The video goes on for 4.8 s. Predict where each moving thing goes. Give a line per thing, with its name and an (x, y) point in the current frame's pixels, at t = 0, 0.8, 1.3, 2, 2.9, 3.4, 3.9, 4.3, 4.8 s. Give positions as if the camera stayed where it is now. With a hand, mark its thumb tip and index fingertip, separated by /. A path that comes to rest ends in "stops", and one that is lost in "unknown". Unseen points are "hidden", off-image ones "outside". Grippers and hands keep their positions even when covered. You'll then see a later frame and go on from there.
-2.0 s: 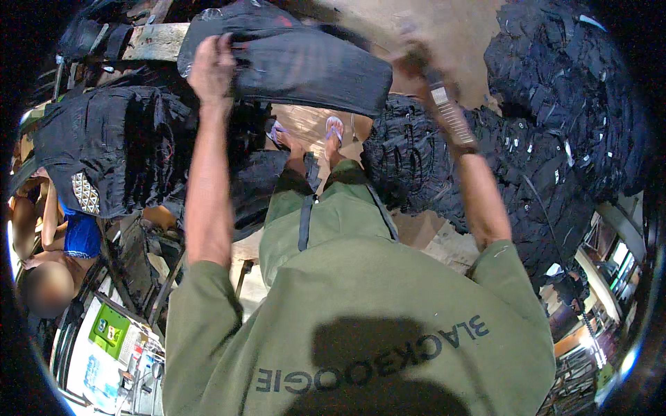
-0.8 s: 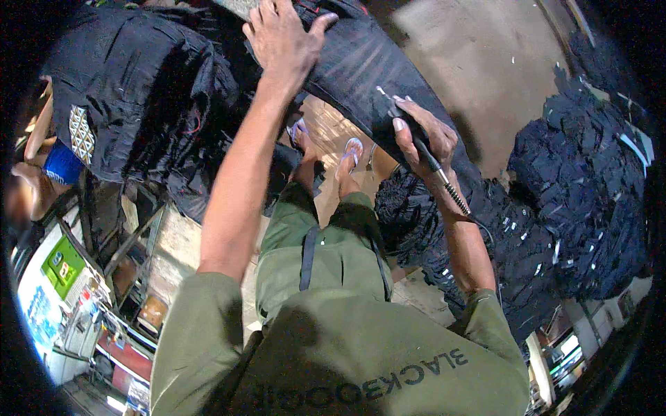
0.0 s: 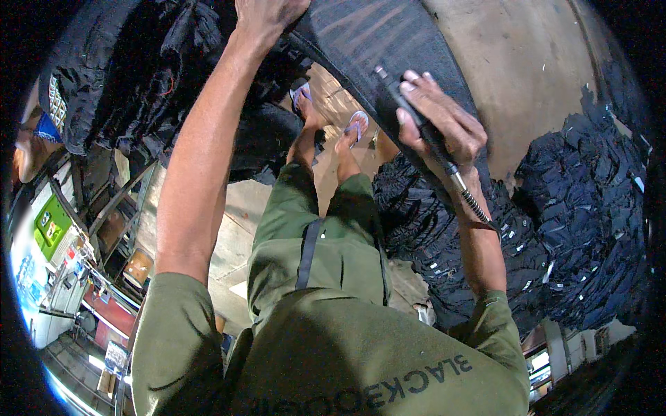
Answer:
black pen-style rotary grinder: (425, 127) (428, 135) (432, 131) (433, 138) (435, 145) (429, 142) (512, 181) (493, 228) (516, 287)
black denim jeans: (380, 47) (382, 56) (385, 55) (386, 59) (388, 67) (387, 67) (392, 68) (401, 60) (446, 226)
left hand: outside outside outside outside outside outside outside outside (417, 183)/(407, 169)
right hand: (402, 106)/(406, 86) (406, 116)/(407, 96) (409, 109)/(411, 89) (416, 113)/(417, 94) (420, 121)/(421, 103) (416, 118)/(416, 101) (512, 155)/(513, 137) (494, 197)/(509, 202) (518, 265)/(529, 269)

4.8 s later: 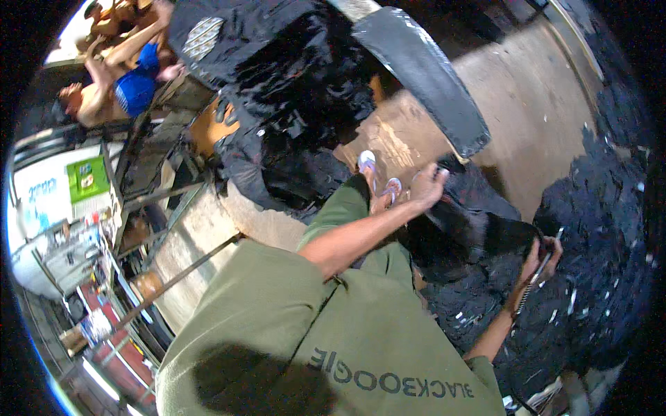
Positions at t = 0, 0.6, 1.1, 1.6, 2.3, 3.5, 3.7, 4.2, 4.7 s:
black pen-style rotary grinder: (543, 262) (483, 256) (484, 279) (494, 266) (496, 183) (484, 54) (486, 121) (475, 102) (480, 121)
black denim jeans: (473, 218) (275, 189) (317, 168) stops
black denim jeans: hidden (453, 227) (453, 227) (468, 221) (469, 192) (414, 78) (424, 72) (420, 86) (427, 88)
left hand: (448, 174)/(440, 170) (257, 199)/(258, 192) (281, 173)/(279, 162) (450, 261)/(460, 240) (462, 195)/(455, 187) (386, 35)/(380, 16) (418, 61)/(401, 22) (421, 58)/(416, 54) (443, 74)/(442, 35)
right hand: (539, 241)/(550, 240) (483, 227)/(483, 220) (482, 246)/(497, 248) (487, 232)/(502, 236) (482, 163)/(500, 159) (453, 56)/(469, 53) (459, 99)/(480, 93) (449, 85)/(473, 83) (468, 96)/(469, 94)

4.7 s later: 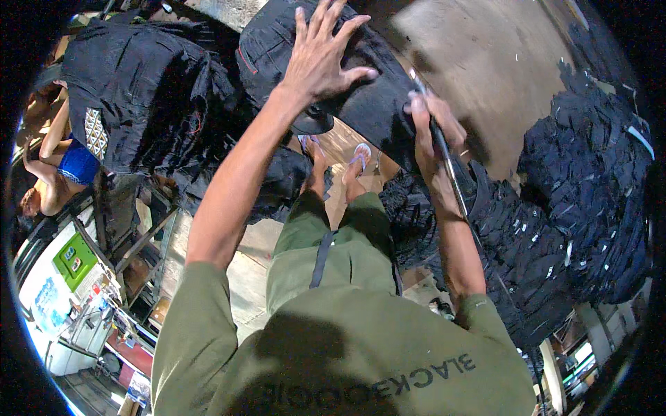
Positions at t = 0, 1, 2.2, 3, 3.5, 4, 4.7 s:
black pen-style rotary grinder: (436, 130) (408, 120) (410, 119) (409, 123) (413, 124) (417, 131) (412, 132)
black denim jeans: (359, 88) (350, 96) (355, 99) (356, 103) stops
left hand: (376, 70)/(365, 13) (376, 54)/(361, 13) (391, 65)/(364, 28) stops
right hand: (415, 98)/(417, 92) (390, 103)/(391, 86) (392, 105)/(394, 88) (395, 108)/(396, 92) (399, 110)/(399, 95) (403, 116)/(405, 100) (399, 116)/(401, 102)

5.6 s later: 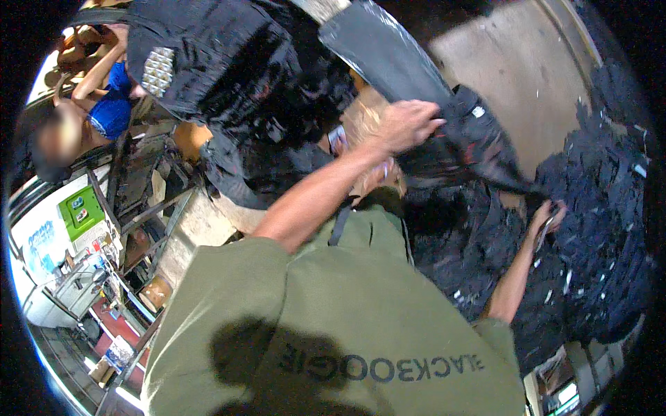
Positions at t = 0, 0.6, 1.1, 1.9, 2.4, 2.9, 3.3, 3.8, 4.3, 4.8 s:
black pen-style rotary grinder: (545, 226) (450, 132) (443, 135) (433, 124) (428, 121) (432, 116) (431, 117) (438, 118) (439, 123) (445, 124)
black denim jeans: (468, 146) (406, 79) (414, 76) (400, 82) (398, 79) (397, 75) (397, 79) stops
left hand: (435, 117)/(425, 107) (386, 47)/(364, 28) (393, 72)/(398, 58) (359, 43)/(349, 22) (366, 37)/(349, 20) (372, 36)/(352, 14) (367, 36)/(349, 15) (364, 36)/(348, 13) (369, 34)/(349, 12) (370, 34)/(349, 11)
right hand: (548, 191)/(555, 195) (424, 114)/(439, 102) (417, 104)/(443, 90) (418, 111)/(420, 98) (416, 106)/(416, 92) (417, 108)/(417, 94) (418, 108)/(418, 94) (421, 107)/(421, 95) (424, 110)/(423, 97) (430, 112)/(431, 100)

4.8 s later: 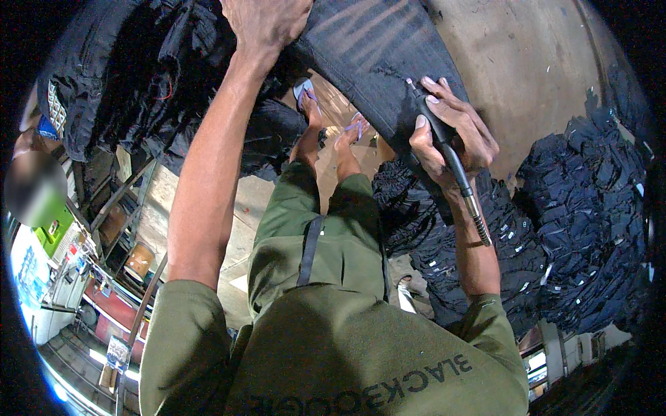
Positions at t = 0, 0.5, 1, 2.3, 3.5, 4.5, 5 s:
black pen-style rotary grinder: (444, 144) (425, 138) (493, 167) (428, 282) (484, 252) (523, 49) (487, 162)
black denim jeans: (377, 52) (375, 54) (387, 66) (210, 248) (138, 165) stops
black denim jeans: hidden hidden hidden (396, 248) (445, 230) (374, 96) (418, 84)
left hand: outside outside outside (252, 235)/(248, 231) (420, 274)/(435, 255) (343, 24)/(335, 16) (418, 48)/outside
right hand: (423, 115)/(428, 99) (404, 114)/(409, 95) (488, 142)/(491, 123) (422, 260)/(430, 256) (468, 222)/(492, 229) (486, 86)/(502, 73) (454, 119)/(491, 118)

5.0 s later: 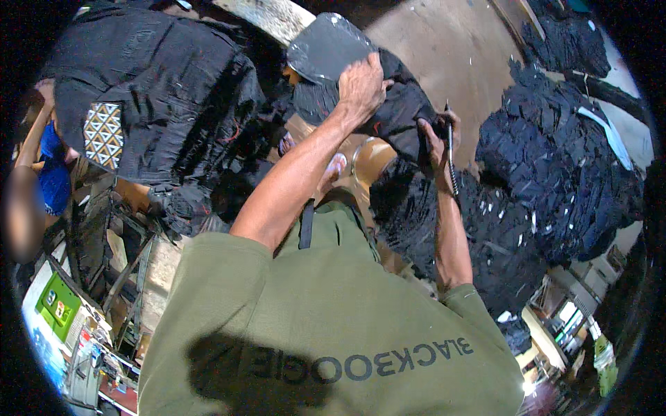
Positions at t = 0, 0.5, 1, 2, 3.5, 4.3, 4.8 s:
black pen-style rotary grinder: (448, 140) (446, 149) (413, 92) (405, 105) (406, 107) (411, 106) (411, 110)
black denim jeans: (395, 109) (396, 112) (359, 70) (354, 93) (359, 98) stops
left hand: (392, 88)/(373, 60) (427, 110)/(404, 102) (335, 56)/(319, 12) (381, 63)/(362, 30) (382, 59)/(361, 29) stops
right hand: (421, 123)/(441, 115) (426, 126)/(441, 118) (389, 65)/(409, 61) (387, 93)/(390, 82) (392, 96)/(394, 85) (396, 96)/(399, 85) (398, 97)/(399, 87)

